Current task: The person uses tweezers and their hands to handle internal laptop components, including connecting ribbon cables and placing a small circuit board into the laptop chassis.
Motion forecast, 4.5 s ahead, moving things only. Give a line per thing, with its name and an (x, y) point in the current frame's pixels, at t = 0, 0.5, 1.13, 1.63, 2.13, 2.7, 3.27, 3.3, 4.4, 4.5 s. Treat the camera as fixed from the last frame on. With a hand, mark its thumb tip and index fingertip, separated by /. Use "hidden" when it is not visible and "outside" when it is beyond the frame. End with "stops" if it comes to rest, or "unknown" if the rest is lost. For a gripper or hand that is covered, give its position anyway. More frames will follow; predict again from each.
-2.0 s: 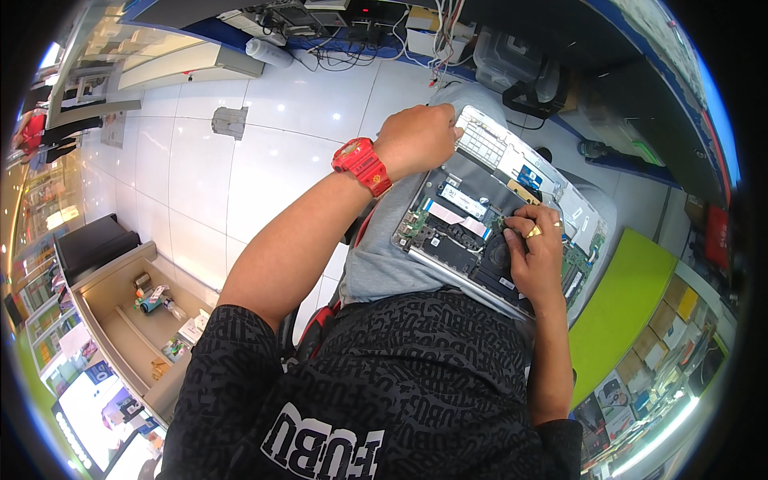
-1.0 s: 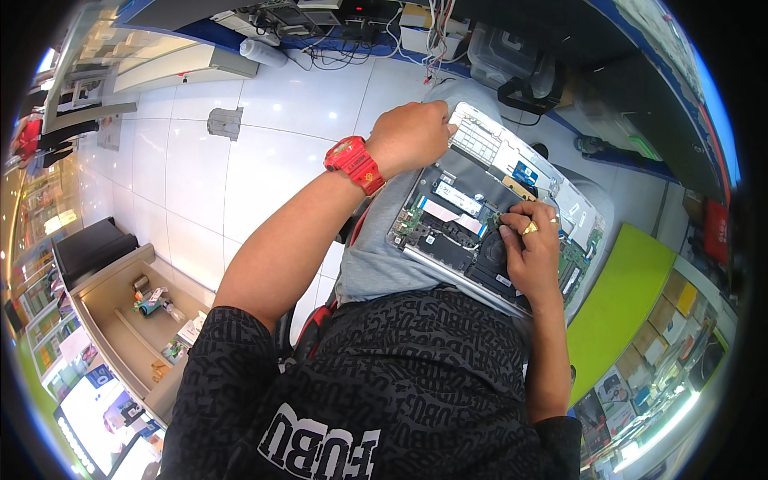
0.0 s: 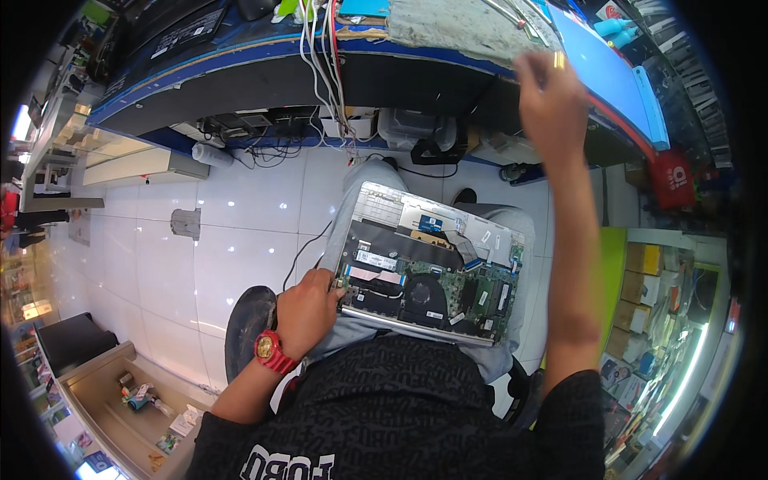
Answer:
open silver laptop: (430, 264) (427, 294) (418, 261) (417, 262) (415, 265) (420, 262) (407, 265) (407, 265) (421, 260) (420, 259)
metal tweezers: (506, 14) (451, 119) (364, 275) (346, 281) hidden hidden (335, 293) (330, 291) (353, 287) (359, 278)
left hand: (340, 292)/(329, 285) (343, 295)/(335, 291) (342, 295)/(342, 278) (342, 296)/(341, 279) (344, 299)/(341, 279) (344, 302)/(343, 287) stops
right hand: (516, 62)/(524, 63) (529, 12)/(541, 11) (397, 276)/(390, 269) (377, 285)/(372, 277) (367, 296)/(372, 290) (362, 302)/(361, 292) (356, 291)/(362, 281) (357, 291)/(363, 281) (378, 284)/(378, 279) (383, 277)/(383, 271)

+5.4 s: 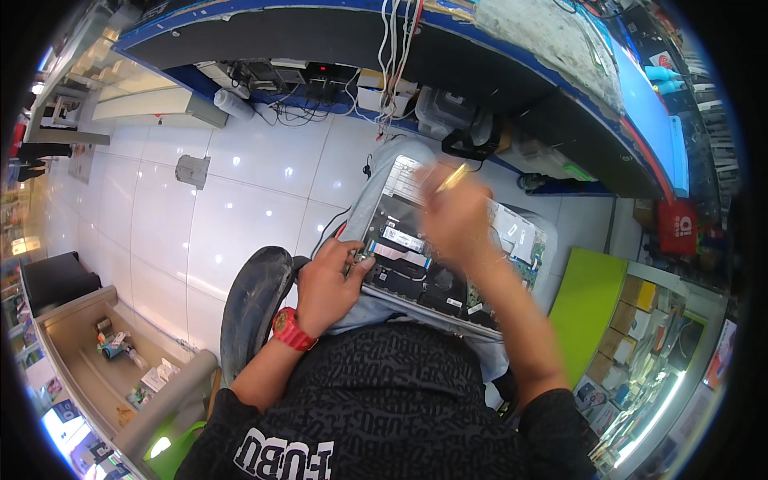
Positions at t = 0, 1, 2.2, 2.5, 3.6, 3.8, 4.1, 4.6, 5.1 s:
open silver laptop: (451, 246) (443, 245) (440, 245) (441, 243) (436, 248) (437, 247) (438, 244) (455, 247) (456, 246)
metal tweezers: hidden (395, 285) hidden hidden hidden (384, 271) (395, 269) (383, 264) (354, 284)
left hand: (365, 260)/(360, 254) (358, 263)/(356, 254) (363, 259)/(359, 259) (365, 258)/(361, 263) (369, 282)/(357, 256) (369, 283)/(359, 256) (371, 277)/(365, 261) (361, 259)/(357, 262) (356, 257)/(357, 270)
right hand: (418, 187)/(425, 180) (414, 290)/(418, 287) (381, 281)/(386, 276) (392, 297)/(393, 293) (397, 278)/(395, 272) (391, 275)/(387, 268) (398, 275)/(395, 268) (384, 272)/(385, 258) (373, 269)/(374, 264)

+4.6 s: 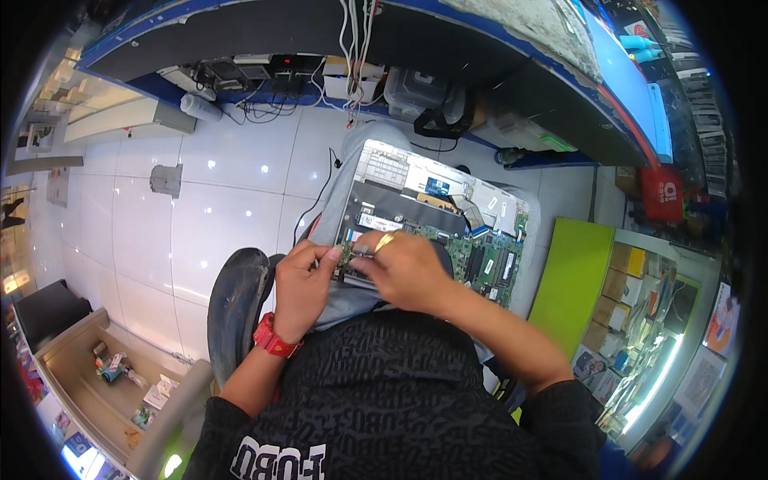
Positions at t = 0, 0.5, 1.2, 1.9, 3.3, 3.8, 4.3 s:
metal tweezers: (361, 253) (333, 277) hidden hidden hidden hidden hidden
small green circuit board with ribbon cable: (344, 254) (340, 252) (341, 257) (366, 270) (375, 285) (374, 282) (384, 282)
left hand: (338, 250)/(335, 254) (333, 250)/(336, 263) (349, 267)/(330, 250) (349, 284)/(350, 274) (354, 294)/(367, 282) (353, 291)/(367, 279) (361, 286)/(370, 276)
right hand: (363, 262)/(362, 247) (351, 260)/(352, 255) (583, 6)/(587, 7) (435, 231)/(419, 218) (388, 288)/(385, 284) (389, 284)/(383, 277) (405, 285)/(410, 260)

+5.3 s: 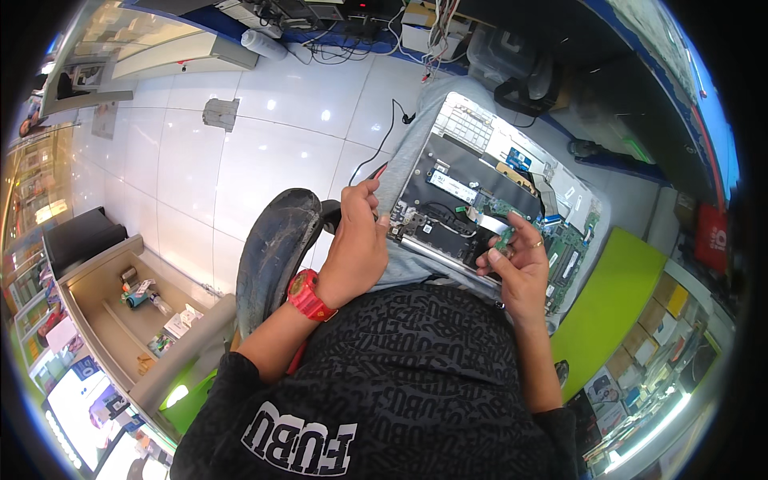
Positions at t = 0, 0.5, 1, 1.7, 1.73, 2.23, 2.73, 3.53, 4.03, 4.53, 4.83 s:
black charger plug with cable: (377, 174) (368, 183) (374, 218) (379, 227) stops
left hand: (382, 214)/(371, 179) (363, 206)/(355, 171) (365, 219)/(369, 212) (372, 225)/(376, 224) (372, 224)/(376, 224) (372, 218)/(379, 222) (372, 215)/(381, 223) (370, 218)/(377, 216) (371, 218)/(377, 222) (380, 224)/(382, 219) (404, 187)/(395, 176)

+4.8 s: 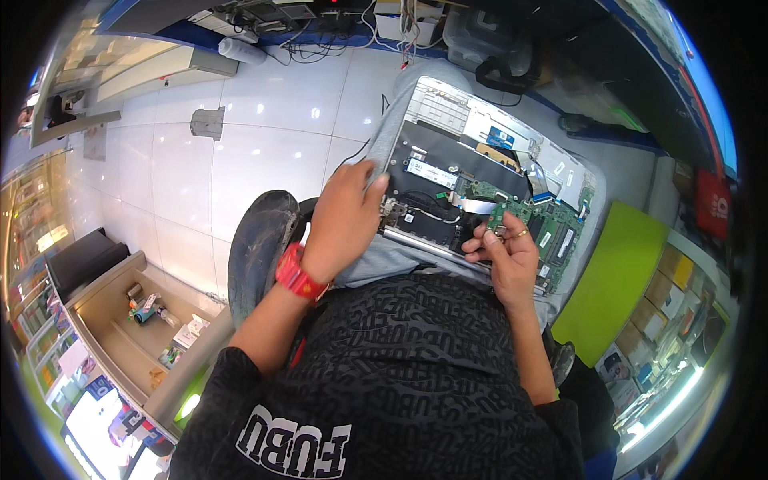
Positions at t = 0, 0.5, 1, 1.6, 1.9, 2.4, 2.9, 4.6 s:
open silver laptop: (484, 184) (480, 183) (485, 184) (482, 188) (482, 191) (480, 192) (497, 192) (484, 204)
small green circuit board with ribbon cable: (497, 217) (500, 219) (494, 220) (489, 223) (508, 224) (512, 218) (518, 209) (511, 227)
left hand: (382, 179)/(374, 168) (424, 152)/(395, 144) (424, 145)/(396, 136) (455, 111)/(448, 88) (486, 112)/(475, 95) (494, 128)/(479, 101) (479, 220)/(485, 181) (447, 95)/(448, 107)
right hand: (488, 235)/(492, 205) (499, 236)/(501, 210) (492, 238)/(491, 212) (481, 240)/(479, 212) (484, 238)/(491, 214) (479, 228)/(488, 198) (492, 218)/(494, 190) (496, 140)/(528, 136)

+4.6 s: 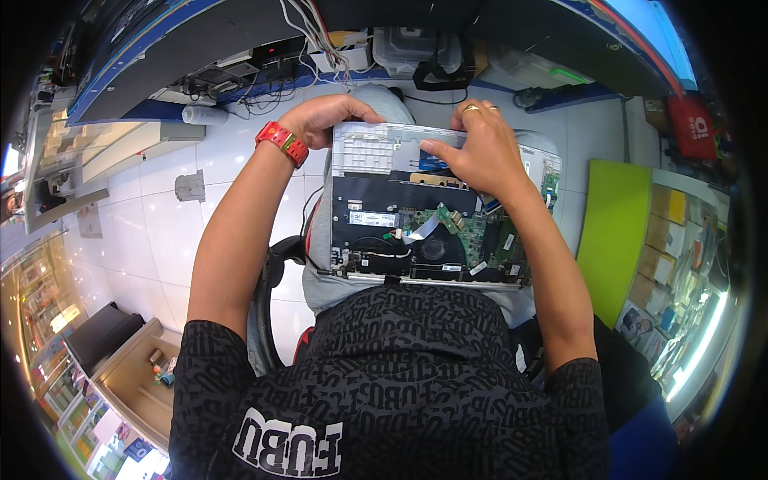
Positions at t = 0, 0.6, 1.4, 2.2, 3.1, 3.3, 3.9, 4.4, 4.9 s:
small green circuit board with ribbon cable: (448, 218) (448, 218) (448, 218) hidden hidden hidden (453, 280) (459, 281) (464, 282)
left hand: (377, 117)/(383, 128) (380, 116)/(388, 126) (381, 115)/(387, 127) (378, 116)/(384, 128) (356, 84)/(378, 109) (300, 109)/(361, 127) (329, 118)/(371, 126) stops
right hand: (428, 145)/(460, 130) (434, 148)/(466, 131) (438, 155)/(471, 134) (446, 156)/(495, 150) (473, 164)/(523, 162) (483, 167)/(517, 157) (450, 286)/(456, 274) (455, 297)/(452, 258) (458, 298)/(455, 264)

